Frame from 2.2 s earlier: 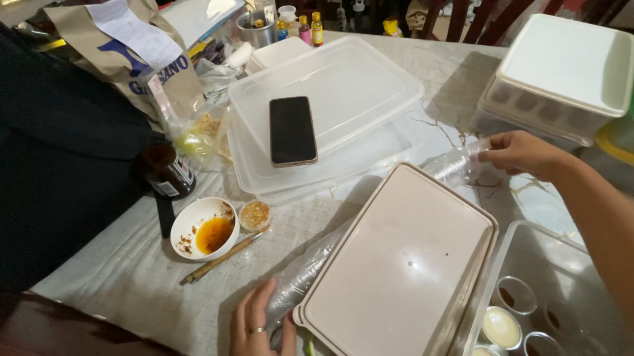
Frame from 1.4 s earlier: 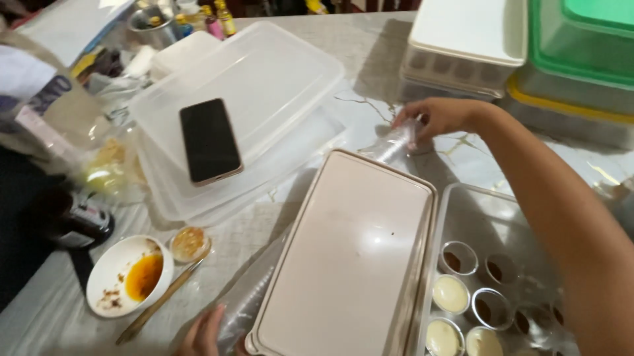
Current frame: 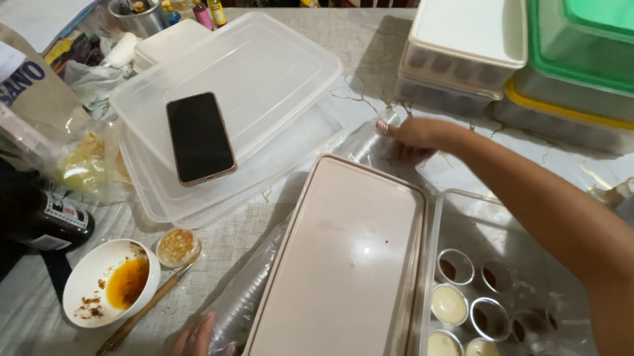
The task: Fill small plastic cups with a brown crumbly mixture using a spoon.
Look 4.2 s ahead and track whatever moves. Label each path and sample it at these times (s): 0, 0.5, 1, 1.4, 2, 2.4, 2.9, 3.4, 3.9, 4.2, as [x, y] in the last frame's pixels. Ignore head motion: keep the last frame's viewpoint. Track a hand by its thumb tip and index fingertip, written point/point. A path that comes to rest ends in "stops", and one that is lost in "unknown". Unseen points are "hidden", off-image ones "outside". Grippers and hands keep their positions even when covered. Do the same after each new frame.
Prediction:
long plastic sleeve of clear cups: [253, 277] [257, 281] [231, 271] [228, 293] [234, 296] [227, 299] [235, 299] [239, 298] [243, 294] [246, 278]
left hand: [227, 342]/[209, 316] outside/[179, 335] [357, 217]/[355, 201] [377, 144]/[373, 136] [388, 155]/[370, 137] [391, 148]/[372, 138] [396, 146]/[382, 138] [397, 136]/[382, 133] [386, 142]/[384, 131] [381, 131]/[381, 129]
right hand: [380, 122]/[395, 156] [384, 123]/[391, 128] [378, 131]/[387, 130] [384, 137]/[390, 134] [391, 135]/[396, 134] [397, 126]/[393, 130] [395, 127]/[394, 114] [399, 136]/[401, 99] [405, 150]/[391, 116] [413, 144]/[404, 114]

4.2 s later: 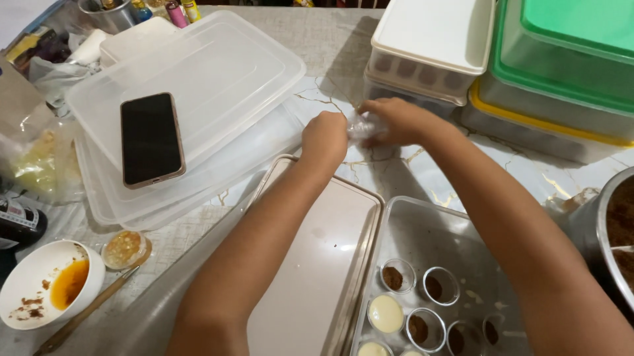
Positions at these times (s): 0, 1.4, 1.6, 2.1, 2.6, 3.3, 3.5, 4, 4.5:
long plastic sleeve of clear cups: [180, 277] [196, 353] stops
short stack of clear plastic cups: [367, 127] [509, 298] [529, 277] [520, 283] [518, 313] [499, 328] [539, 316] [534, 323] [529, 329]
left hand: [337, 132]/[339, 130] [486, 331]/[477, 293] [507, 350]/[494, 318] outside/[517, 337] [476, 326]/[457, 310] [460, 327]/[456, 311] [459, 319]/[454, 302] [465, 338]/[468, 326] [491, 334]/[481, 313]
right hand: [369, 146]/[361, 116] [529, 331]/[534, 280] [547, 312]/[560, 262] [531, 308]/[548, 264] [541, 344]/[544, 284] [538, 352]/[538, 317] [571, 349]/[571, 303] outside/[543, 317] outside/[550, 309]

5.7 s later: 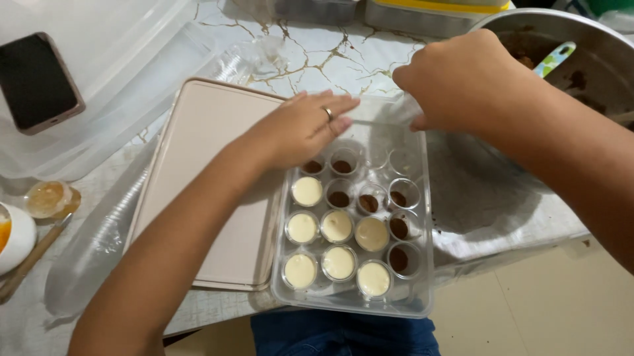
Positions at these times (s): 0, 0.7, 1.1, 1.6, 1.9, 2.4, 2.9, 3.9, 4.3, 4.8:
short stack of clear plastic cups: [406, 111] [388, 98] [381, 98] [381, 100] [381, 102] [384, 122] [396, 154] [367, 126] [370, 124] [342, 128]
small clear plastic cup: [404, 161] [405, 163] [406, 164] [402, 170] [400, 175] stops
left hand: [350, 124]/[359, 103] [399, 156]/[405, 144] [395, 167]/[410, 155] [401, 188]/[411, 152] [395, 177]/[389, 144] [360, 179]/[350, 144] [365, 155]/[350, 123] [225, 78]/[250, 43] [49, 82]/[175, 15] [173, 142]/[164, 79]
right hand: [418, 128]/[418, 83] [401, 115]/[403, 69] [392, 116]/[397, 70] [396, 117]/[396, 74] [397, 117]/[399, 77] [402, 137]/[390, 100] [414, 167]/[400, 136] [380, 144]/[370, 105] [380, 144]/[367, 105] [350, 147]/[347, 108]

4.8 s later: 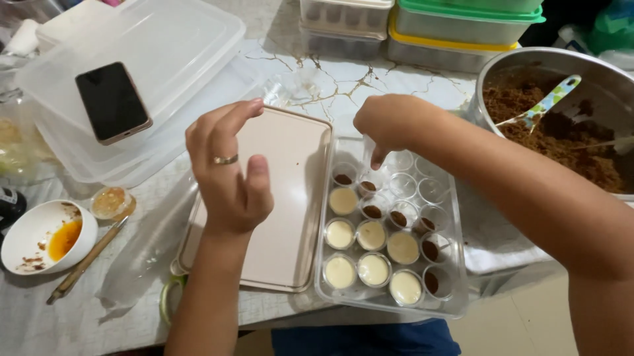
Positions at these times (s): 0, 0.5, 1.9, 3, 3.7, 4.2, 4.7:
short stack of clear plastic cups: [371, 152] [366, 121] [349, 137] [278, 136] [271, 132] [274, 133] [275, 135]
left hand: [263, 149]/[257, 104] [231, 129]/[227, 94] [274, 131]/[276, 122] [307, 140]/[270, 80] [299, 132]/[261, 85] [304, 136]/[267, 84] [304, 137]/[268, 85]
right hand: [378, 169]/[374, 135] [370, 149]/[363, 112] [353, 150]/[343, 125] [330, 138]/[320, 102] [377, 157]/[376, 152] [382, 171]/[381, 160] [358, 140]/[362, 135]

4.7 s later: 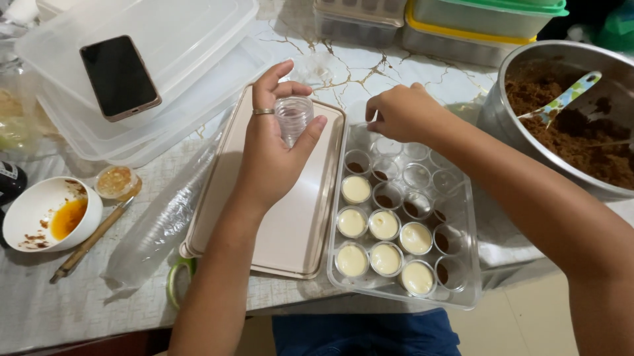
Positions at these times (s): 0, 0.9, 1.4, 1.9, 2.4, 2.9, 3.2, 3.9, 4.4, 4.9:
short stack of clear plastic cups: [293, 118] [298, 120] [297, 119] [294, 123] [295, 121] [296, 123] [310, 137] [317, 147] stops
left hand: [322, 122]/[289, 65] [325, 125]/[294, 68] [324, 125]/[291, 70] [323, 125]/[291, 68] [322, 126]/[290, 67] [324, 128]/[292, 69] [335, 142]/[324, 100] [341, 153]/[334, 114] [340, 151]/[330, 111] [335, 155]/[326, 102]
right hand: [370, 129]/[374, 124] [391, 138]/[391, 134] [413, 142]/[404, 130] [363, 150]/[360, 130] [366, 147]/[362, 146] [373, 144]/[372, 140] [368, 152]/[364, 149] [389, 130]/[379, 121] [384, 140]/[375, 134] [373, 119]/[368, 107]

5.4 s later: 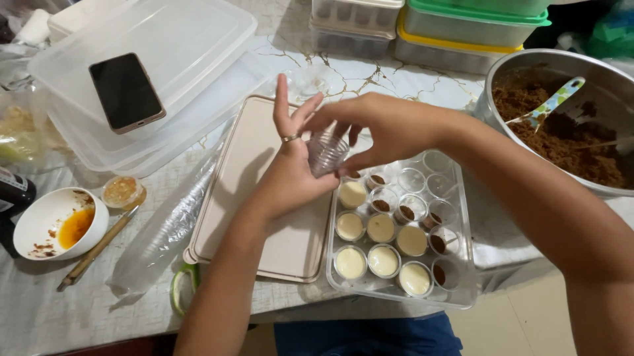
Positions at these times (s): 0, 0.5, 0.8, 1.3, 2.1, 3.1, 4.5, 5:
short stack of clear plastic cups: [327, 153] [328, 148] [365, 105] [363, 126] [363, 132] [387, 128] [436, 110] [436, 133]
left hand: [349, 173]/[278, 80] [352, 161]/[255, 82] [337, 150]/[243, 75] [333, 150]/[255, 76] [334, 153]/[263, 76] [333, 153]/[266, 78] [335, 154]/[273, 79] [335, 157]/[274, 80]
right hand: [346, 174]/[311, 137] [340, 166]/[313, 136] [370, 126]/[358, 91] [375, 139]/[353, 115] [377, 141]/[355, 119] [398, 141]/[375, 119] [437, 134]/[424, 98] [440, 149]/[428, 113]

